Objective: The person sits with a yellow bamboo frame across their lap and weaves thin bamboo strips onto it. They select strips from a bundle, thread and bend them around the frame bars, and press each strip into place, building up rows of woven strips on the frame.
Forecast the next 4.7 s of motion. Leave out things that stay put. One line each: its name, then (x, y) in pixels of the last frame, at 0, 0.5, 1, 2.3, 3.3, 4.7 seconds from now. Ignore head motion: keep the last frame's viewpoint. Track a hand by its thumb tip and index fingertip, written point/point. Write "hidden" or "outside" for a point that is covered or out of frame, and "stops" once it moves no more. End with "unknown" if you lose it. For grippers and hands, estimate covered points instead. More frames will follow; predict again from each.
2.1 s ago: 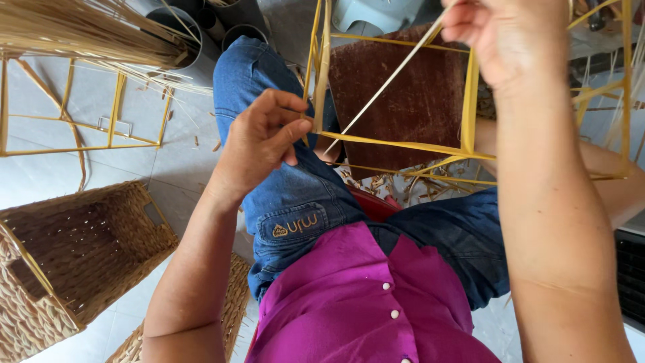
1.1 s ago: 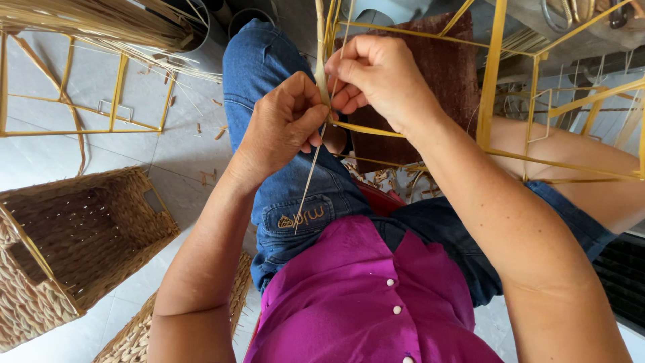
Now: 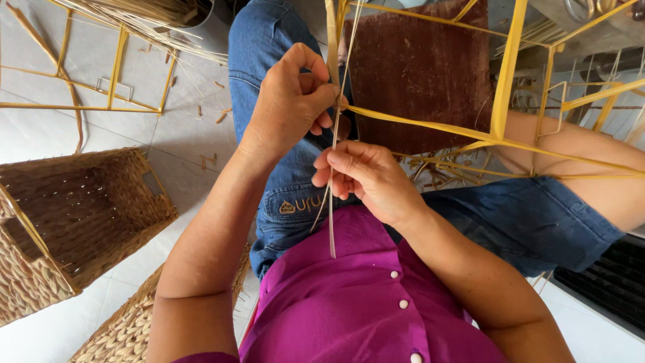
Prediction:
yellow box-shaped frame: (505, 71) (507, 69) (511, 64) (519, 65) (510, 58) (513, 56)
flat tan wrapping strip: (332, 40) (331, 32) (333, 23) (360, 149) (363, 136) (363, 143)
pair of thin bamboo strips: (339, 106) (339, 105) (342, 99) (342, 97) stops
left hand: (335, 86)/(320, 78) (335, 88)/(335, 71) (338, 90)/(349, 64) (340, 100)/(343, 101) (343, 84)/(352, 91) (322, 144)/(317, 130)
right hand: (336, 149)/(320, 163) (331, 162)/(316, 174) (356, 93)/(344, 69) (369, 160)/(357, 167) (370, 149)/(365, 163) (364, 159)/(360, 166)

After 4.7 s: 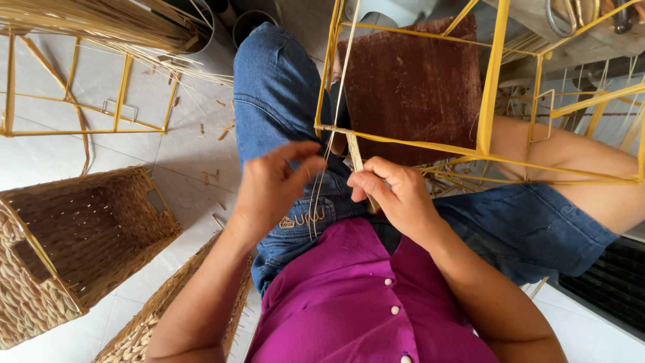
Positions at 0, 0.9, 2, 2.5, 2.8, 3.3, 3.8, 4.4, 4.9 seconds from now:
yellow box-shaped frame: (491, 81) (486, 83) (471, 71) (474, 72) (471, 72) (470, 71) (520, 88) stops
flat tan wrapping strip: (357, 161) (400, 139) (352, 39) (356, 44) (357, 42) (359, 41) (370, 115) stops
pair of thin bamboo strips: (336, 116) (334, 112) (301, 87) (304, 87) (304, 87) (305, 87) (351, 128) stops
pair of thin bamboo strips: hidden hidden hidden (643, 164) outside outside outside (542, 116) (517, 133)
left hand: (318, 164)/(313, 150) (333, 115)/(339, 103) (317, 128)/(319, 136) (320, 129)/(322, 132) (320, 128)/(321, 132) (318, 128)/(321, 130) (341, 144)/(345, 119) (440, 215)/(449, 216) (440, 214)/(445, 216)
right hand: (358, 176)/(355, 184) (393, 103)/(368, 112) (597, 188)/(601, 183) (620, 182)/(620, 181) (642, 192)/(638, 193) outside outside (626, 67)/(600, 78) (597, 64)/(596, 63)

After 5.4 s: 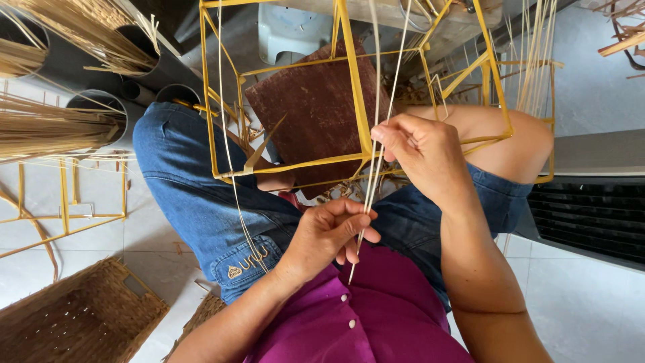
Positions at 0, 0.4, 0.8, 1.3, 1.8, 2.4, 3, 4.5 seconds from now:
yellow box-shaped frame: (356, 86) (356, 86) (356, 86) (356, 86) (354, 102) (356, 96) (355, 102) (350, 101)
flat tan wrapping strip: (262, 146) (262, 146) (262, 146) (262, 146) (262, 146) (241, 128) (239, 132) (265, 157)
pair of thin bamboo strips: (230, 161) (230, 161) (230, 161) (230, 161) (234, 143) (228, 142) (230, 152) (225, 148)
pair of thin bamboo strips: (379, 141) (381, 150) (380, 163) (392, 115) (304, 120) (258, 152) (258, 172) (247, 169)
left hand: (363, 217)/(371, 217) (363, 207)/(375, 209) (362, 231)/(371, 233) (225, 172)/(217, 145) (246, 162)/(244, 171) (247, 155)/(250, 164) (242, 157)/(234, 154) (240, 155)/(249, 167)
right hand: (379, 133)/(380, 137) (385, 107)/(379, 115) (381, 128)/(374, 134) (436, 72)/(424, 83) (339, 34)/(330, 50) (250, 124)/(255, 132) (287, 159)/(288, 164) (257, 154)/(257, 156)

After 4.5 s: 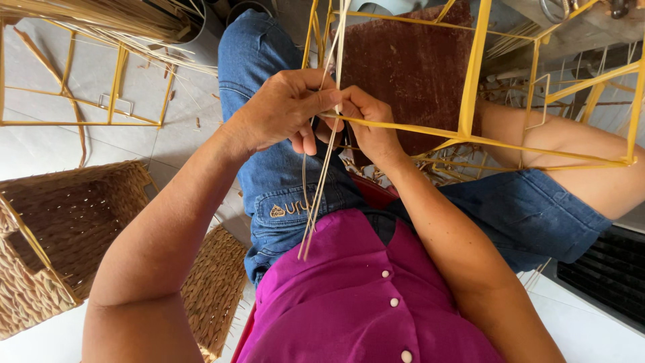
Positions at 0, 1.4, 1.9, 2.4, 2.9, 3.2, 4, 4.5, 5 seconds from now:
yellow box-shaped frame: (474, 71) (484, 56) (486, 58) (490, 54) (498, 47) (495, 57) stops
flat tan wrapping strip: (339, 107) (379, 50) (369, 128) (420, 91) (414, 38) (418, 53) (387, 39) stops
pair of thin bamboo strips: (324, 81) (326, 79) (331, 83) (332, 80) (341, 63) (336, 84) (340, 75) stops
pair of thin bamboo strips: (337, 111) (341, 98) (343, 99) (347, 103) (351, 97) (343, 88) (330, 89) stops
thin pale bamboo strip: hidden hidden hidden hidden hidden hidden hidden (603, 233) (611, 195)
left hand: (337, 93)/(338, 109) (350, 101)/(337, 110) (349, 101)/(347, 113) (340, 109)/(345, 52) (355, 101)/(360, 76) (358, 115)/(359, 120) (347, 113)/(346, 115) stops
right hand: (338, 101)/(335, 103) (375, 138)/(366, 120) (381, 132)/(374, 134) (441, 104)/(410, 99) (452, 41)/(425, 33) (460, 61)/(435, 39) (609, 208)/(605, 208) (620, 213)/(618, 211) (607, 200)/(611, 204)

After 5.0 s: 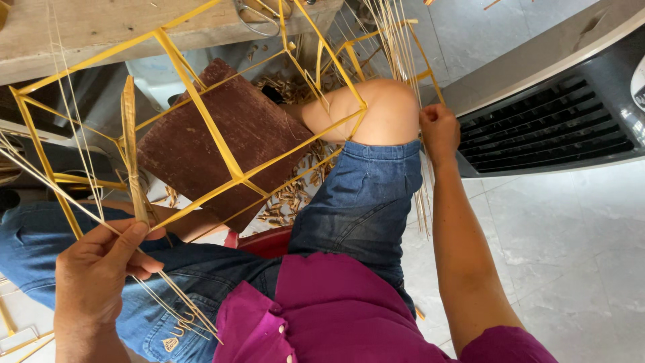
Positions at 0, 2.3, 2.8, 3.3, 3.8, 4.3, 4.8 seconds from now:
yellow box-shaped frame: (202, 109) (194, 129) (190, 132) (196, 143) (200, 135) (191, 135) (183, 142)
flat tan wrapping strip: (131, 149) (114, 167) (117, 182) (122, 187) (143, 189) (170, 208) (174, 235)
pair of thin bamboo strips: (100, 207) (87, 208) (86, 204) (86, 202) (98, 210) (88, 219) (79, 224)
pair of thin bamboo strips: (104, 224) (119, 216) (119, 220) (122, 220) (127, 217) (117, 222) (113, 231)
thin pale bamboo strip: (419, 106) hidden (139, 215) (152, 225) (149, 217) (134, 218) (125, 227)
left hand: (137, 228)/(145, 224) (134, 210)/(138, 215) (132, 209)/(134, 212) (135, 214)/(126, 211) (141, 216)/(155, 203) (132, 211)/(148, 214) (143, 238)/(140, 226)

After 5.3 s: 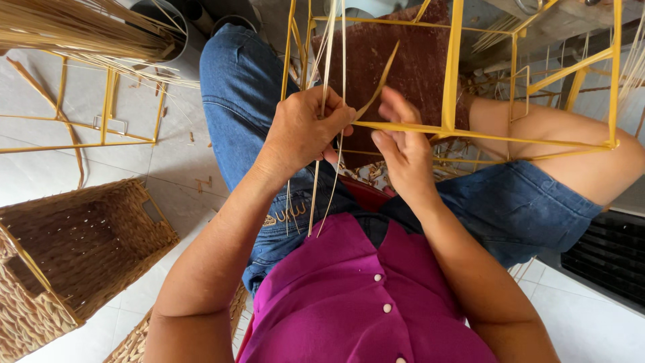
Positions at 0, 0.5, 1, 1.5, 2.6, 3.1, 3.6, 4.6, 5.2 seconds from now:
yellow box-shaped frame: (451, 66) (454, 62) (453, 60) (437, 61) (422, 55) (447, 76) (450, 76) (446, 93) (446, 88)
flat tan wrapping strip: (381, 83) (374, 145) (390, 71) (374, 66) (358, 64) (389, 66) (379, 58) (368, 84) (358, 122)
pair of thin bamboo strips: (308, 86) (312, 73) (309, 79) (303, 77) (300, 74) (309, 83) stops
pair of thin bamboo strips: (324, 106) (324, 109) (320, 94) (306, 83) (303, 89) (318, 85) stops
thin pale bamboo strip: (344, 111) (348, 109) (342, 105) (326, 100) (318, 105) (339, 91) (344, 100) stops
thin pale bamboo strip: hidden hidden hidden hidden (606, 181) (621, 231) (514, 197) (356, 148) (358, 137)
left hand: (352, 108)/(342, 121) (319, 107)/(320, 80) (355, 117)/(354, 113) (341, 120)/(343, 124) (329, 120)/(330, 123) (354, 116)/(353, 118) (357, 107)/(354, 110) (352, 113)/(349, 106) (354, 114)/(364, 106)
right hand: (374, 134)/(378, 102) (387, 156)/(380, 165) (414, 73)/(384, 70) outside (598, 187)/(593, 182) outside unknown

